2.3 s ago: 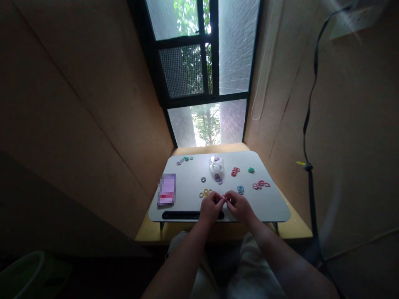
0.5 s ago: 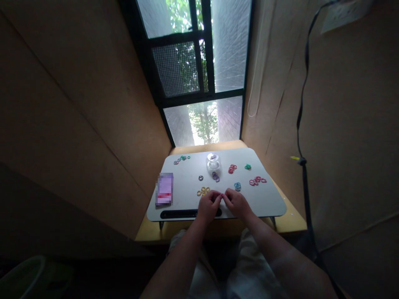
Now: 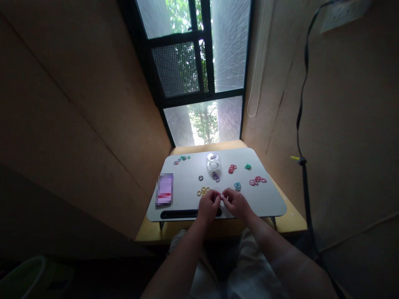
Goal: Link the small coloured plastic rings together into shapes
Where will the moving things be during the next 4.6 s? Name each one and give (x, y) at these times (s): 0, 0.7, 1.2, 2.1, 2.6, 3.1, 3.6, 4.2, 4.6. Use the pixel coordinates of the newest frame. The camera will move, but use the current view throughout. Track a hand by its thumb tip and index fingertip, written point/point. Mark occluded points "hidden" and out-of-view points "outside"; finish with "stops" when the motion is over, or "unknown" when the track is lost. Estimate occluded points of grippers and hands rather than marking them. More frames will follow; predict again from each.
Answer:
small pink linked plastic rings: (221, 196) (223, 196) (223, 196) (223, 195) (221, 195) (227, 185) (252, 172) (220, 162) (167, 164)
left hand: (219, 196)/(220, 198) (221, 197)/(222, 198) (221, 197)/(221, 198) (221, 197)/(219, 201) (219, 196)/(218, 199) (226, 185)/(226, 186) (251, 173)/(250, 174) (218, 162)/(221, 163) (167, 167)/(169, 166)
right hand: (223, 197)/(223, 199) (224, 196)/(225, 200) (224, 196)/(226, 200) (225, 197)/(222, 191) (225, 197)/(224, 200) (226, 195)/(223, 196) (224, 196)/(221, 196) (225, 197)/(223, 199) (224, 196)/(223, 199)

